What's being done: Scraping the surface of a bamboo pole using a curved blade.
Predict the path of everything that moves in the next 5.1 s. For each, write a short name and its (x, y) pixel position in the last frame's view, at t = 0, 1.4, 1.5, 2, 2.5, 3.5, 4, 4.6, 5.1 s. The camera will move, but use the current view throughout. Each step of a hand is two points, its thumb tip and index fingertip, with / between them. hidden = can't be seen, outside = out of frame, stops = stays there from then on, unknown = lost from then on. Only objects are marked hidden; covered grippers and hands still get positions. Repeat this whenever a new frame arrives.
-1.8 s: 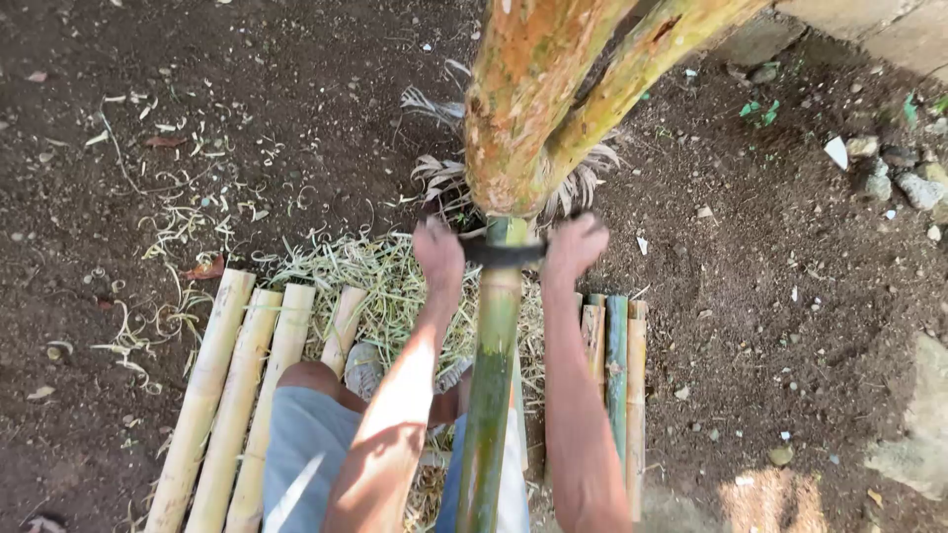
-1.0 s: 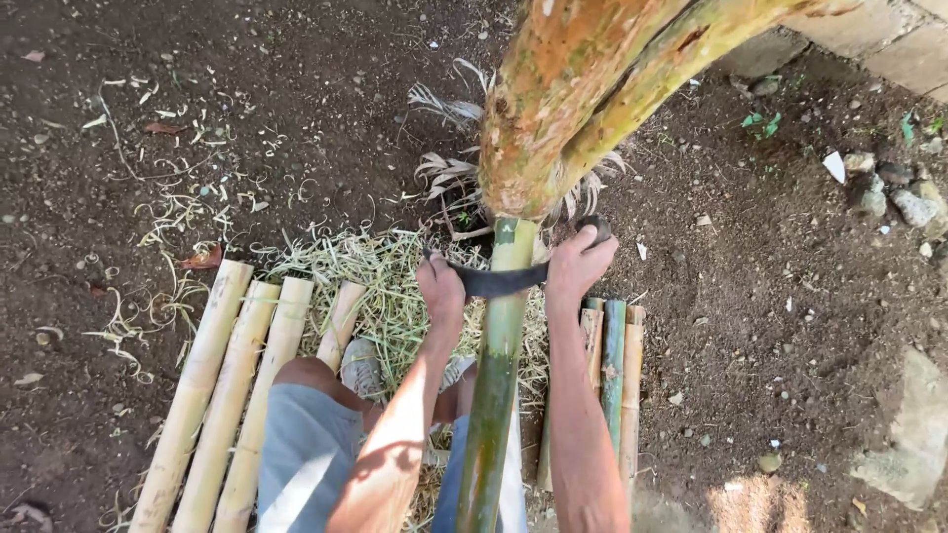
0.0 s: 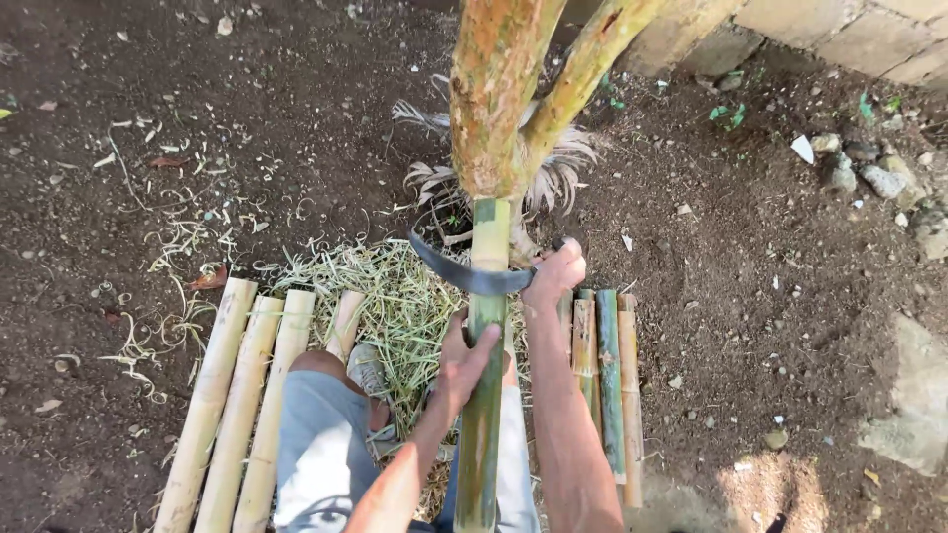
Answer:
curved dark sickle blade: (486, 281) (486, 231) (481, 253) (487, 222) (487, 219) (483, 252) (485, 231) (484, 222) (487, 231)
left hand: (498, 330)/(476, 311) (408, 188)/(414, 203) (405, 203)/(415, 220) (410, 167)/(414, 186) (407, 171)/(413, 187) (404, 214)/(416, 227) (408, 200)/(422, 215) (408, 190)/(419, 203) (420, 206)/(429, 217)
right hand: (574, 240)/(558, 244) (552, 191)/(538, 198) (553, 209)/(541, 217) (561, 187)/(544, 196) (558, 168)/(542, 178) (565, 204)/(559, 207) (566, 191)/(556, 199) (567, 171)/(561, 178) (569, 173)/(570, 179)

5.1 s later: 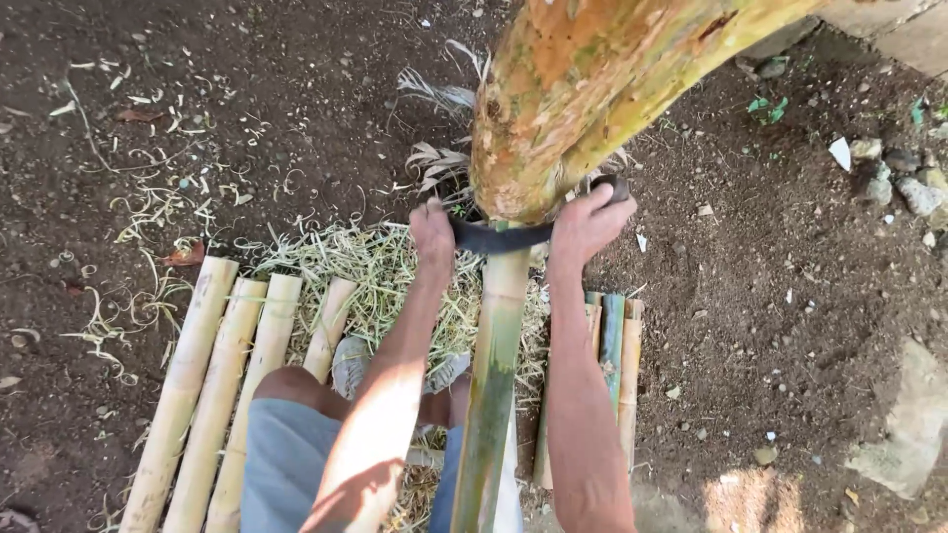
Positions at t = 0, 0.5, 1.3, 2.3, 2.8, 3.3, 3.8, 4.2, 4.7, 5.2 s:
curved dark sickle blade: (504, 238) (502, 275) (499, 286) (492, 255) (498, 231) (492, 237) (493, 268) (499, 216) (505, 219) (498, 259)
left hand: (432, 200)/(441, 212) (423, 262)/(446, 275) (443, 271)/(444, 281) (416, 195)/(425, 212) (425, 164)/(429, 192) (412, 183)/(421, 204) (413, 213)/(420, 227) (412, 166)/(419, 189) (424, 171)/(432, 186) (418, 217)/(431, 231)
right hand: (606, 189)/(605, 193) (595, 239)/(587, 237) (595, 264)/(578, 265) (575, 218)/(555, 218) (582, 190)/(561, 198) (586, 197)/(574, 203) (585, 226)/(572, 233) (594, 177)/(582, 190) (599, 183)/(582, 188) (593, 207)/(588, 213)

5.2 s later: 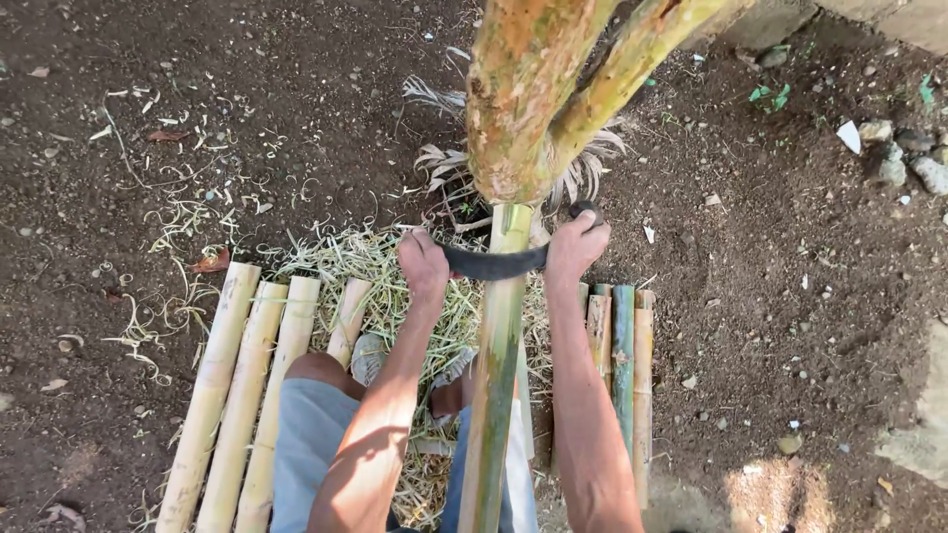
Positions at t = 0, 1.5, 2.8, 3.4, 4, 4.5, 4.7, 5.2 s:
curved dark sickle blade: (499, 265) (504, 265) (505, 245) (516, 222) (579, 382) (549, 424) (543, 431) (538, 445)
long green partly scraped bamboo pole: (493, 382) (493, 382) (493, 382) (493, 382) (491, 396) (489, 407) (485, 408) (486, 420)
left hand: (419, 227)/(432, 240) (430, 231)/(440, 242) (432, 211)/(442, 222) (432, 168)/(438, 182) (498, 397)/(497, 374) (511, 420)/(499, 383) (512, 429)/(505, 394) (498, 415)/(511, 392)
right hand: (590, 210)/(586, 216) (594, 209)/(592, 217) (600, 185)/(603, 191) (606, 176)/(597, 181) (620, 400)/(620, 388) (583, 454)/(580, 450) (582, 478)/(578, 472) (568, 529)/(562, 522)

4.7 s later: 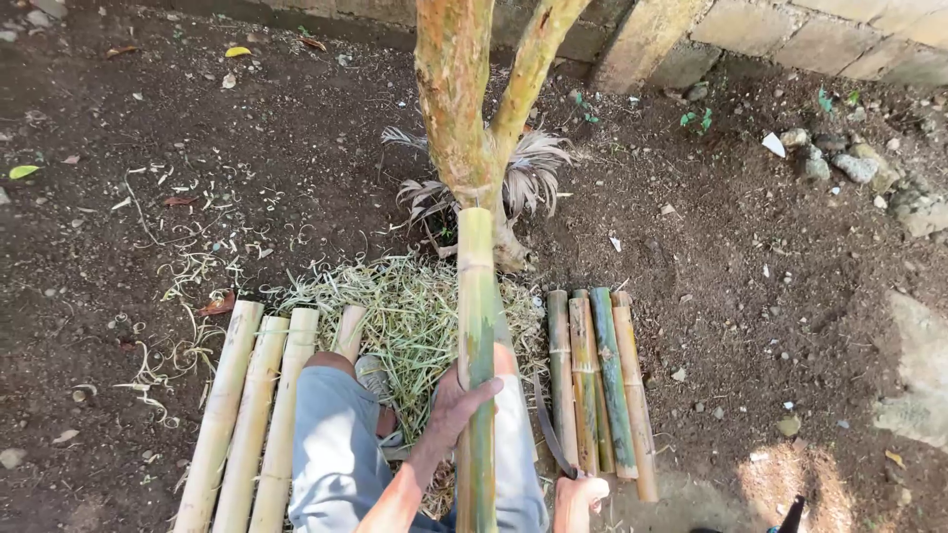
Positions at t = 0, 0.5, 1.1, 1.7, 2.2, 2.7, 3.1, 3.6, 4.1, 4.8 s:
curved dark sickle blade: (555, 444) (550, 452) (612, 456) (594, 312) (559, 323) (513, 381) (500, 410) (501, 313) (500, 266) (499, 289)
long green partly scraped bamboo pole: (476, 379) (476, 388) (476, 383) (453, 383) (468, 386) stops
left hand: (498, 384)/(492, 363) (484, 373)/(496, 360) (491, 327)/(485, 326) (463, 338)/(464, 336) (481, 340)/(460, 309) (458, 376)/(458, 369) (460, 390)/(457, 394) (473, 306)/(462, 303) (470, 256)/(464, 263) (466, 282)/(462, 286)
right hand: (602, 486)/(598, 482) outside/(587, 531) (650, 501)/(641, 499) (640, 386)/(621, 376) (644, 382)/(619, 375) (592, 412)/(566, 410) (522, 427)/(515, 425) (502, 326)/(517, 302) (502, 280)/(518, 253) (504, 300)/(518, 277)

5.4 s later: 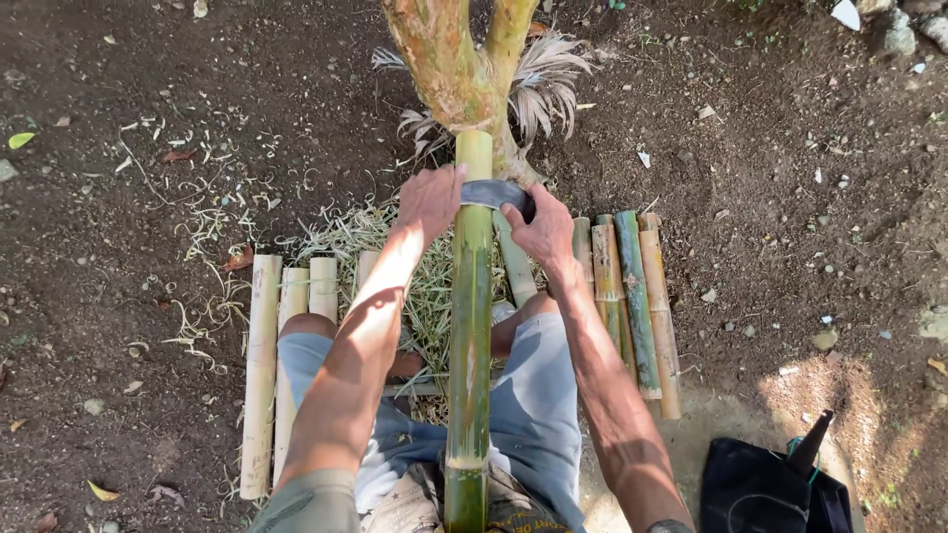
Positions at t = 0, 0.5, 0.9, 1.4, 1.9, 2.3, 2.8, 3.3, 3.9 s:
curved dark sickle blade: (495, 192) (495, 225) (499, 282) (504, 210) (504, 311) (506, 238) (505, 236) (497, 323) (498, 214)
left hand: (462, 167)/(454, 192) (457, 213)/(446, 219) (466, 263)/(455, 276) (473, 185)/(460, 205) (470, 294)/(456, 311) (468, 211)/(457, 234) (470, 209)/(457, 227) (459, 303)/(450, 323) (459, 190)/(456, 218)
right hand: (503, 208)/(523, 193) (498, 240)/(518, 212) (503, 297)/(521, 266) (502, 225)/(522, 202) (506, 325)/(521, 296) (524, 253)/(541, 233) (515, 251)/(532, 233) (513, 339)/(532, 321) (512, 231)/(533, 216)

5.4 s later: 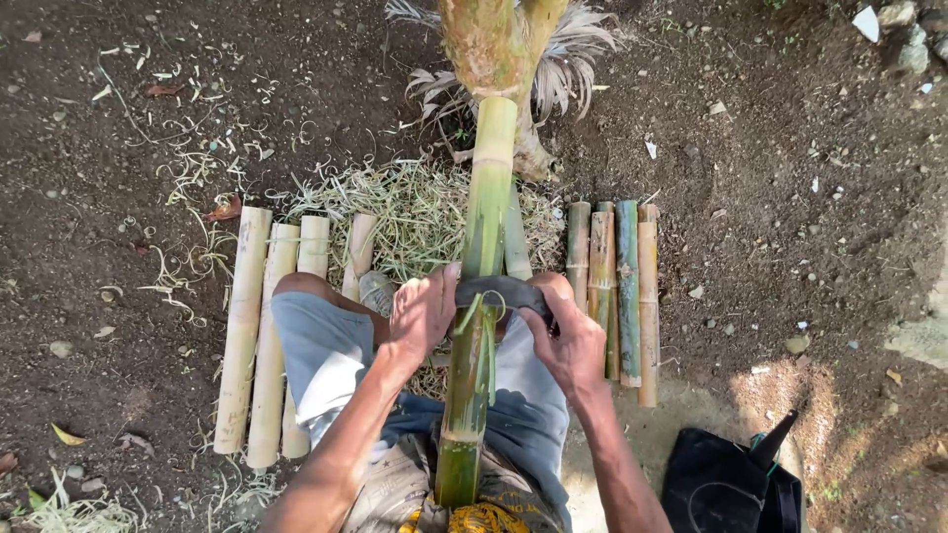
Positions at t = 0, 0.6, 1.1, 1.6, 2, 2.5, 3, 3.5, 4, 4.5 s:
curved dark sickle blade: (501, 290) (511, 177) (498, 299) (511, 218) (507, 296) (511, 171) (505, 293) (504, 175) (503, 279) (492, 207)
left hand: (451, 274)/(448, 281) (465, 147)/(466, 177) (445, 277)/(442, 287) (470, 182)/(469, 207) (455, 273)/(451, 280) (470, 141)/(467, 169) (445, 269)/(453, 286) (459, 145)/(463, 171) (448, 267)/(450, 264) (444, 185)/(452, 205)
right hand: (523, 310)/(540, 288) (537, 201)/(557, 180) (521, 320)/(537, 299) (537, 242)/(555, 226) (532, 313)/(548, 299) (538, 193)/(556, 185) (524, 309)/(540, 286) (528, 198)/(548, 187) (526, 298)/(540, 280) (519, 223)/(537, 214)

